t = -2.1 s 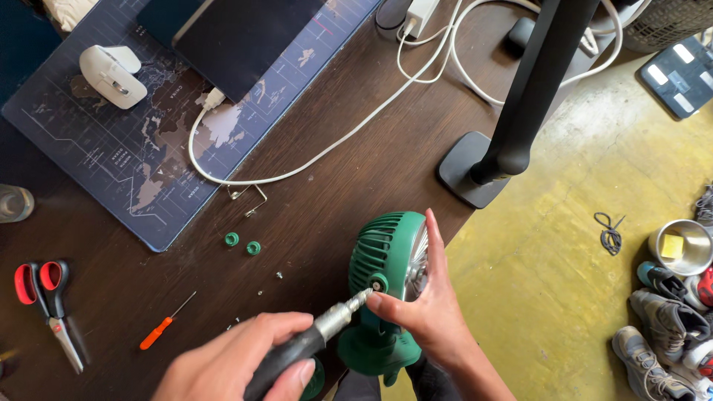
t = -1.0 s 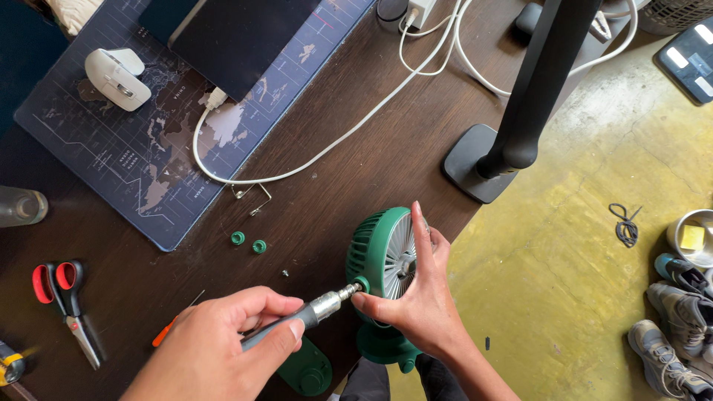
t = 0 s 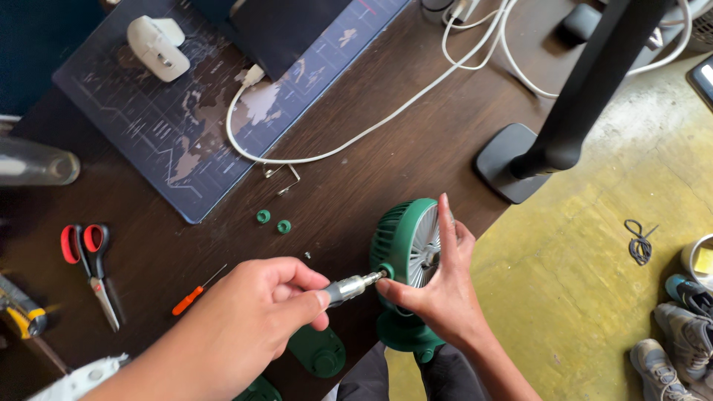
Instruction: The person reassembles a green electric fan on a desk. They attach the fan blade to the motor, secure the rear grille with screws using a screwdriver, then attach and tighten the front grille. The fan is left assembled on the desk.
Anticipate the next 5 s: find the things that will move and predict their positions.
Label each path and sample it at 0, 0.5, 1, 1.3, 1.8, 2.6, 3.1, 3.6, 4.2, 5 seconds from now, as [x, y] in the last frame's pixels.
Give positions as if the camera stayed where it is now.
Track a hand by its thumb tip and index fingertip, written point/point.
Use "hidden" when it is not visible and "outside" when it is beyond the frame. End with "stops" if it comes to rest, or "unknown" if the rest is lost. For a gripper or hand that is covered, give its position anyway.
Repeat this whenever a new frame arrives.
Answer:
green desk fan: [408, 267] [402, 269] [395, 269] [396, 271] [390, 273] [384, 276] [389, 277] stops
black and silver screwdriver: [330, 295] [309, 308] [300, 302] [304, 300] [318, 303] [310, 312] [321, 315] [303, 324] [313, 323] [323, 319]
left hand: [323, 306]/[329, 301] [320, 324]/[317, 301] [297, 300]/[313, 295] [306, 305]/[317, 287] [307, 340]/[297, 319] [307, 320]/[315, 311] [299, 352]/[308, 332] [306, 340]/[318, 322] [311, 340]/[323, 324] [317, 323]/[326, 312]
right hand: [385, 288]/[449, 195] [377, 288]/[440, 197] [374, 288]/[425, 195] [376, 293]/[422, 196] [367, 298]/[417, 200] [361, 304]/[409, 203] [360, 311]/[411, 206] [363, 307]/[427, 203] stops

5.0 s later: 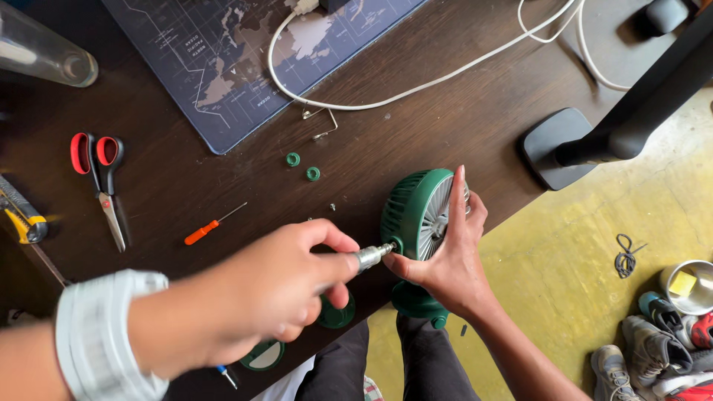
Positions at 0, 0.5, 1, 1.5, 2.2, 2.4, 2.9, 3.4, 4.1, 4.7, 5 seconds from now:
black and silver screwdriver: [359, 261] [349, 262] [365, 247] [335, 266] [366, 250] [358, 249] [352, 249] [366, 248] [337, 259] [365, 245] [357, 248]
left hand: [354, 262]/[360, 255] [356, 270]/[364, 254] [347, 279]/[340, 261] [341, 257]/[355, 256] [352, 286]/[340, 264] [347, 280]/[353, 264] [350, 253]/[359, 245] [350, 284]/[345, 262] [342, 250]/[357, 253] [350, 278]/[340, 256] [349, 277]/[358, 258]

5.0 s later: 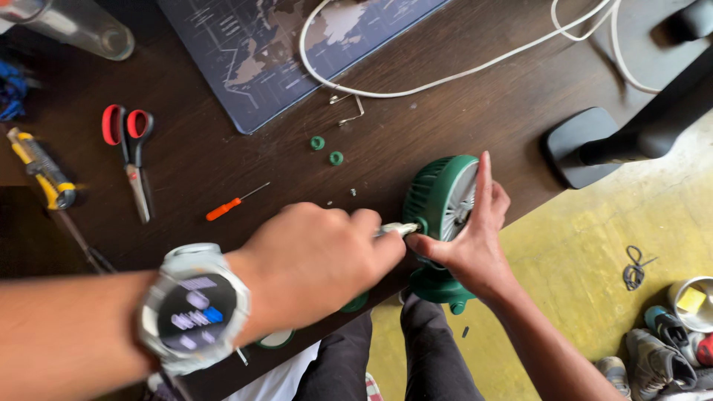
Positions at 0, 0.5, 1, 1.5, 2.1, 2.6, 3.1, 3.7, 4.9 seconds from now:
green desk fan: [441, 223] [439, 218] [442, 214] [442, 214] [436, 220] [434, 219] [455, 236] [478, 243] [468, 226]
black and silver screwdriver: [384, 232] [370, 240] [380, 227] [334, 247] [359, 235] [375, 222] [211, 218] [187, 204] [223, 189]
left hand: [376, 260]/[385, 242] [372, 233]/[381, 229] [370, 250]/[357, 229] [377, 233]/[384, 233] [377, 242]/[382, 227] [374, 252]/[366, 232] [219, 232]/[203, 213] [204, 214]/[184, 200] [304, 153]/[301, 152]
right hand: [415, 240]/[494, 153] [410, 238]/[491, 150] [412, 226]/[500, 146] [413, 227]/[499, 145] [405, 240]/[483, 151] [405, 234]/[486, 151] [496, 244]/[450, 207] [524, 246]/[476, 219] [506, 238]/[492, 164]

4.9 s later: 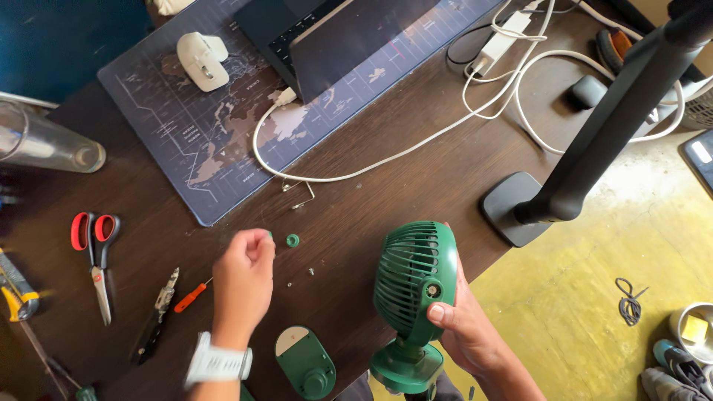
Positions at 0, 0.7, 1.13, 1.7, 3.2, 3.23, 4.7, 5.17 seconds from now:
green desk fan: [414, 296] [412, 291] [423, 288] [422, 291] [420, 273] [422, 273] [397, 264] [416, 257]
small round green cap: [270, 234] [401, 314] [404, 334] [396, 359] hidden hidden hidden hidden
left hand: [268, 242]/[268, 240] [397, 319]/[389, 308] [398, 337]/[392, 329] [386, 356]/[379, 350] [441, 255]/[394, 196] [441, 256]/[394, 197] [423, 293]/[356, 218] [434, 313]/[386, 239]
right hand: [436, 309]/[436, 231] [408, 329]/[449, 219] [399, 352]/[475, 213] [395, 370]/[478, 218] [466, 259]/[426, 226] [464, 261]/[426, 228] [424, 279]/[423, 231] [423, 279]/[447, 224]

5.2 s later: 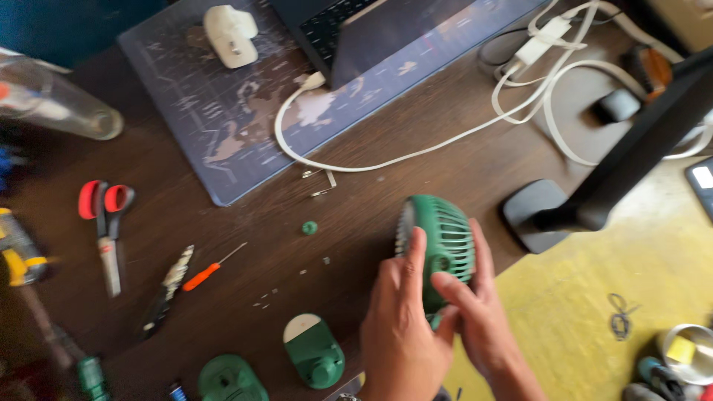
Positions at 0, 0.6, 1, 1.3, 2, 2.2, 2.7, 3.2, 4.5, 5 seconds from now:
small orange screwdriver: [211, 270] [211, 270] [211, 270] [211, 270] [211, 270] [211, 270] [211, 270] [211, 270] [211, 270] [274, 263]
small silver screw: [326, 261] [326, 261] [336, 259] [344, 257] [406, 266] [428, 269] [430, 266] [428, 267] [433, 269] [423, 259]
left hand: [454, 312]/[412, 234] [317, 271]/[313, 264] [329, 262]/[325, 263] [343, 266]/[340, 265] [429, 274]/[426, 264] [422, 272]/[421, 264] [421, 271]/[422, 253] [423, 270]/[416, 256] [291, 263]/[283, 256] [267, 278]/[259, 270]
right hand: [443, 277]/[466, 223] [446, 281]/[472, 223] [433, 282]/[469, 222] [427, 282]/[465, 222] [426, 284]/[463, 220] [427, 287]/[462, 219] [428, 286]/[462, 217] [425, 283]/[464, 218] [436, 272]/[463, 215] [432, 266]/[460, 213]

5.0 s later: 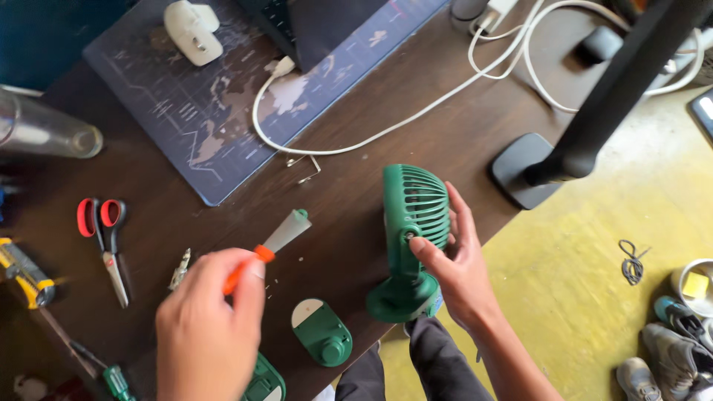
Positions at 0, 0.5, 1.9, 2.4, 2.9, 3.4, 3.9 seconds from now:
green desk fan: [412, 234] [416, 231] [414, 228] [412, 209] [411, 210] [412, 210] [414, 203]
small orange screwdriver: [258, 258] [403, 264] [417, 251] hidden hidden hidden hidden
left hand: [253, 274]/[245, 267] [408, 277]/[394, 263] [419, 280]/[419, 260] [433, 269]/[429, 260] [424, 276]/[411, 270] [417, 262]/[403, 254] [441, 277]/[433, 264]

